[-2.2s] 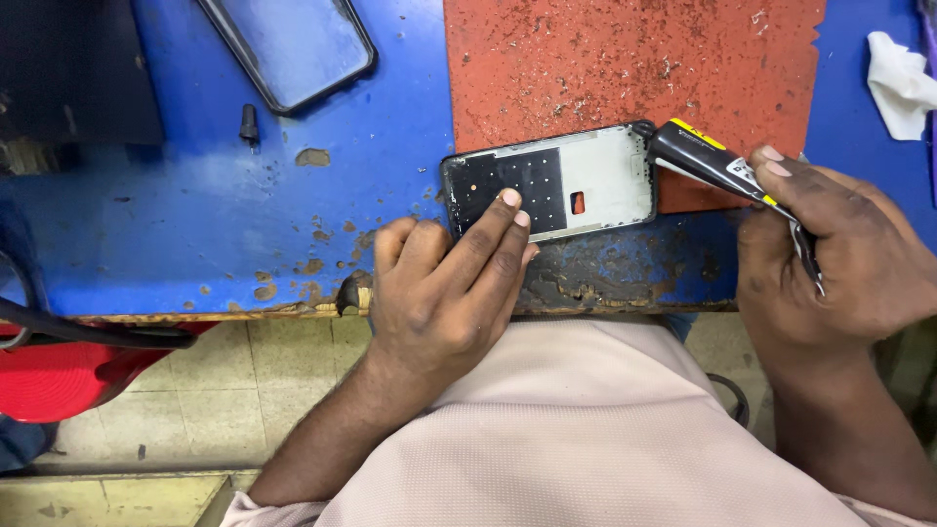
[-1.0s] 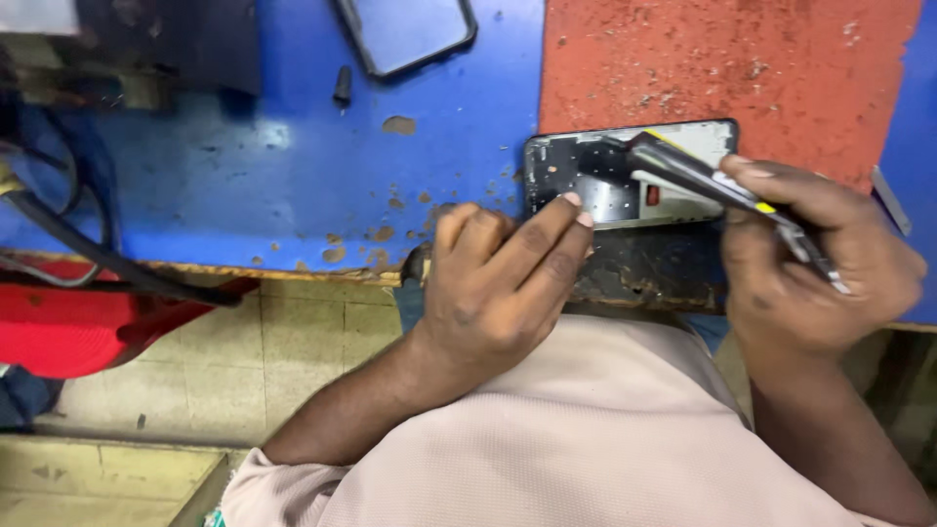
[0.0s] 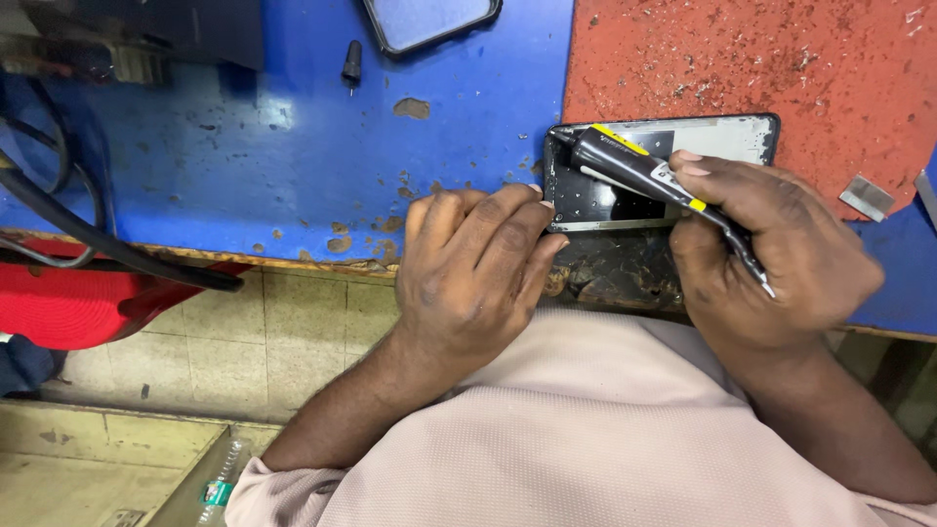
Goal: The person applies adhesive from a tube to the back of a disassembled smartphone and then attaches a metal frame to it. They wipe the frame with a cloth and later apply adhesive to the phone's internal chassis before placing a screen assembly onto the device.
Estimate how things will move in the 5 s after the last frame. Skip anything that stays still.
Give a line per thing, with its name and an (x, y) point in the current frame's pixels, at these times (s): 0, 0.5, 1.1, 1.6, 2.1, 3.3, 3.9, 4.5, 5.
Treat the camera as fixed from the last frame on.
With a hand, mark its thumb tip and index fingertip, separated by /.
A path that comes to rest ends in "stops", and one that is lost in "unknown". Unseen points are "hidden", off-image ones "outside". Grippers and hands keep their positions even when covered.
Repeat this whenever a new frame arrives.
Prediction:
black adhesive tube with yellow and white label: (656, 180) (652, 185) (652, 201) (651, 209) (652, 211) (652, 221) (653, 231) (648, 236) (646, 242)
right hand: (710, 188)/(699, 169) (702, 194)/(690, 175) (694, 206)/(688, 193) (692, 211)/(688, 199) (694, 215)/(690, 203) (698, 224)/(691, 210) (698, 230)/(693, 215) (688, 237)/(685, 222) (688, 246)/(680, 230)

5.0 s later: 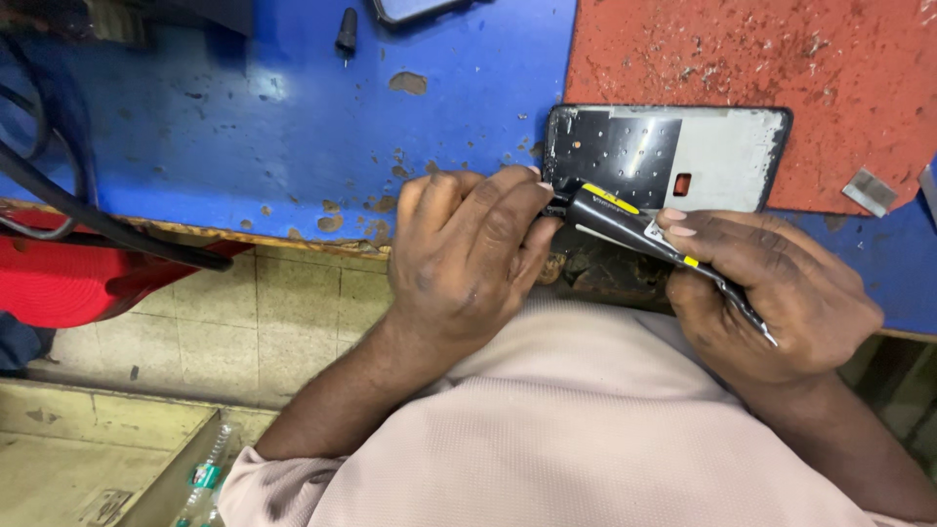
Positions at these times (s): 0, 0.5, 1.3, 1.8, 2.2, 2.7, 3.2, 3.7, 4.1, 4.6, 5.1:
black adhesive tube with yellow and white label: (650, 236) (648, 244) (653, 239) (667, 226) (668, 215) (680, 216) (699, 214) (711, 216) (713, 216) (721, 219) (725, 231)
black and silver smartphone chassis: (665, 162) (661, 163) (652, 167) (652, 172) (649, 177) (651, 179) (652, 176) (647, 178) (637, 179) (634, 175) (620, 172)
left hand: (550, 221)/(539, 184) (548, 216)/(537, 181) (546, 220)/(536, 183) (548, 224)/(542, 186) (541, 230)/(548, 184) (551, 248)/(557, 188) (551, 247)/(559, 188) (546, 240)/(557, 186) (552, 229)/(548, 182) (547, 225)/(537, 192) (537, 226)/(552, 190)
right hand: (693, 241)/(686, 224) (691, 250)/(686, 230) (695, 244)/(687, 224) (707, 232)/(697, 196) (707, 220)/(692, 183) (722, 221)/(708, 185) (743, 217)/(724, 187) (758, 222)/(737, 191) (759, 222)/(738, 191) (767, 226)/(748, 196) (775, 233)/(752, 205)

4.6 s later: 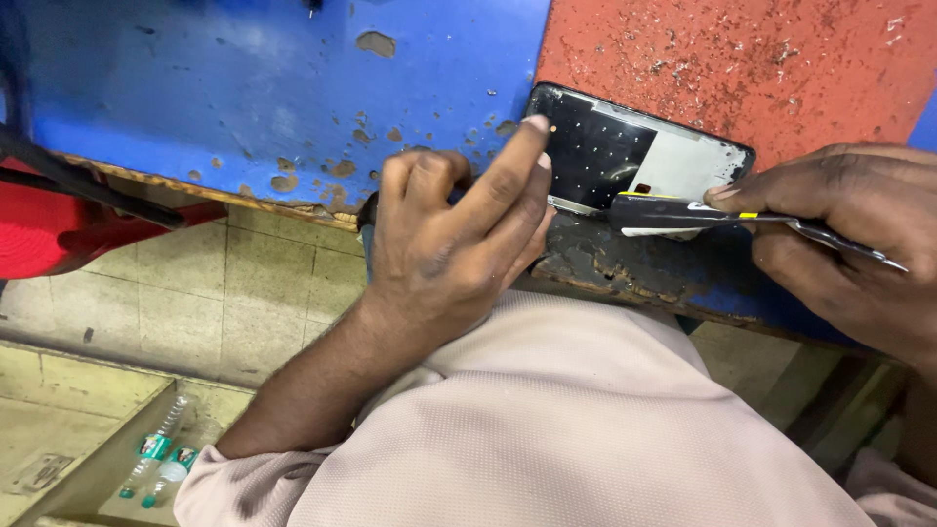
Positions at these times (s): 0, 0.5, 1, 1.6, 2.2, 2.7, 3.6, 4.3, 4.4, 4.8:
black adhesive tube with yellow and white label: (709, 215) (711, 228) (721, 215) (719, 216) (735, 222) (750, 228) (778, 240) (797, 247) (800, 245) (822, 229)
black and silver smartphone chassis: (631, 164) (619, 159) (618, 159) (617, 160) (619, 159) (618, 158) (612, 158) stops
left hand: (540, 208)/(533, 173) (531, 207)/(549, 172) (547, 209)/(594, 171) (528, 211)/(585, 162) (521, 215)/(587, 159) (521, 218)/(587, 156) (510, 215)/(584, 155) (514, 218)/(579, 159) stops
right hand: (752, 225)/(737, 193) (757, 233)/(739, 204) (765, 219)/(747, 188) (759, 220)/(741, 189) (770, 220)/(754, 197) (793, 234)/(768, 206) (828, 249)/(802, 217) (861, 253)/(815, 226) (862, 253)/(817, 227) (860, 247)/(816, 219)

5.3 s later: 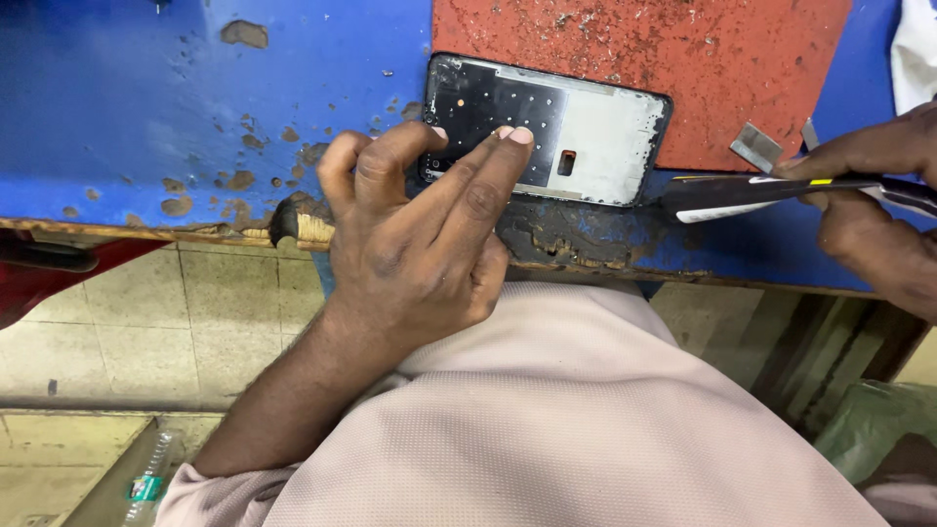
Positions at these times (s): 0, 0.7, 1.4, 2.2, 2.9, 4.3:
black adhesive tube with yellow and white label: (773, 190) (774, 191) (782, 180) (781, 179) (789, 170) (802, 146)
right hand: (832, 202)/(785, 173) (836, 221)/(803, 193) (845, 234)/(788, 177) (846, 228)/(790, 180) (865, 184)/(819, 152) (873, 162)/(827, 133)

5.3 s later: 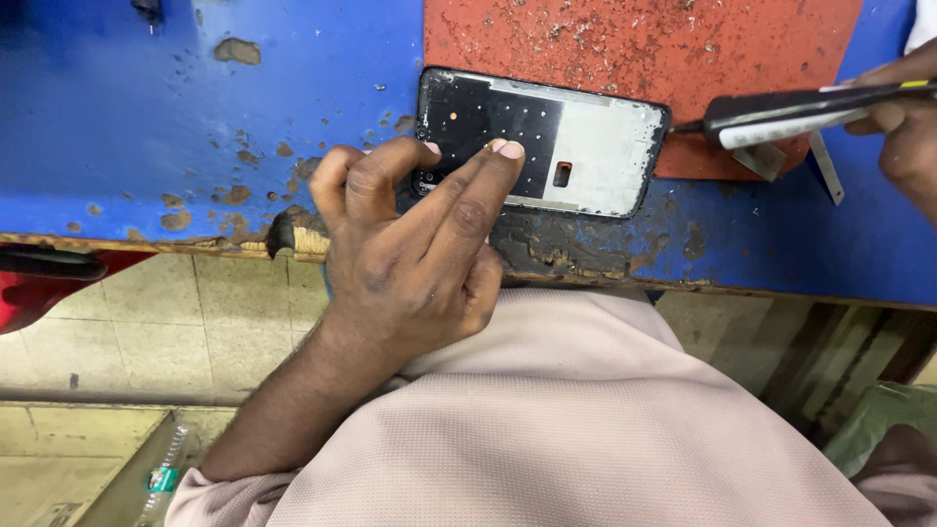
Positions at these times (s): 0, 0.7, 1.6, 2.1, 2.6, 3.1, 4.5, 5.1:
black adhesive tube with yellow and white label: (820, 108) (823, 94) (814, 89) (890, 67) (936, 144) outside (903, 24) (754, 109)
black and silver smartphone chassis: (542, 142) (541, 144) (540, 147) (542, 157) (534, 154) (554, 86) (554, 86) (573, 127)
left hand: (453, 229)/(504, 146) (453, 231)/(499, 153) (451, 232)/(504, 148) (468, 244)/(504, 163) (473, 259)/(483, 210) unknown
right hand: (872, 124)/(835, 112) (859, 99)/(838, 100) (847, 78)/(835, 91) (929, 70)/(902, 88) outside outside (914, 43)/outside (764, 105)/(799, 108)

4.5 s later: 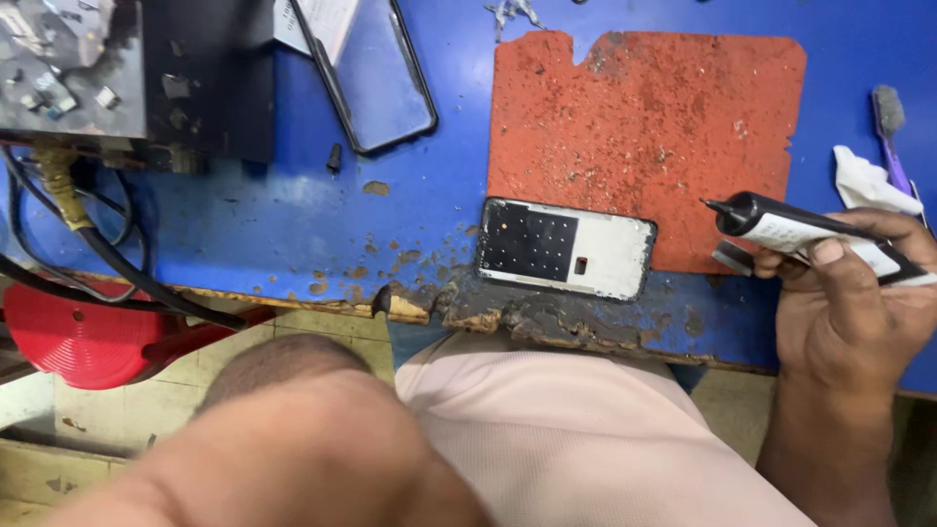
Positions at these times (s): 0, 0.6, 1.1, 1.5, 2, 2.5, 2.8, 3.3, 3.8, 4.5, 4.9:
black adhesive tube with yellow and white label: (817, 239) (712, 292) (609, 292) (600, 288) (604, 281) (614, 281) (620, 286) (637, 288) (766, 298) (548, 334) (383, 358)
black and silver smartphone chassis: (565, 249) (588, 288) (603, 290) (604, 293) (600, 293) (598, 291) (595, 292) (592, 291) (588, 290) (615, 309) (615, 309)
left hand: (260, 290)/(247, 252) (555, 349)/(566, 334) (568, 340)/(562, 317) (572, 343)/(561, 312) (572, 342)/(560, 311) (573, 344)/(560, 313) (573, 343)/(559, 312) (571, 341)/(558, 309) (567, 335)/(555, 308) (539, 344)/(580, 288) (384, 371)/(409, 334)
right hand: (827, 253)/(845, 247) (718, 290)/(743, 295) (642, 299)/(635, 284) (631, 291)/(621, 280) (633, 284)/(625, 275) (647, 288)/(635, 274) (648, 290)/(641, 280) (665, 295)/(660, 283) (785, 324)/(793, 313) (597, 373)/(546, 331) (601, 341)/(597, 311)

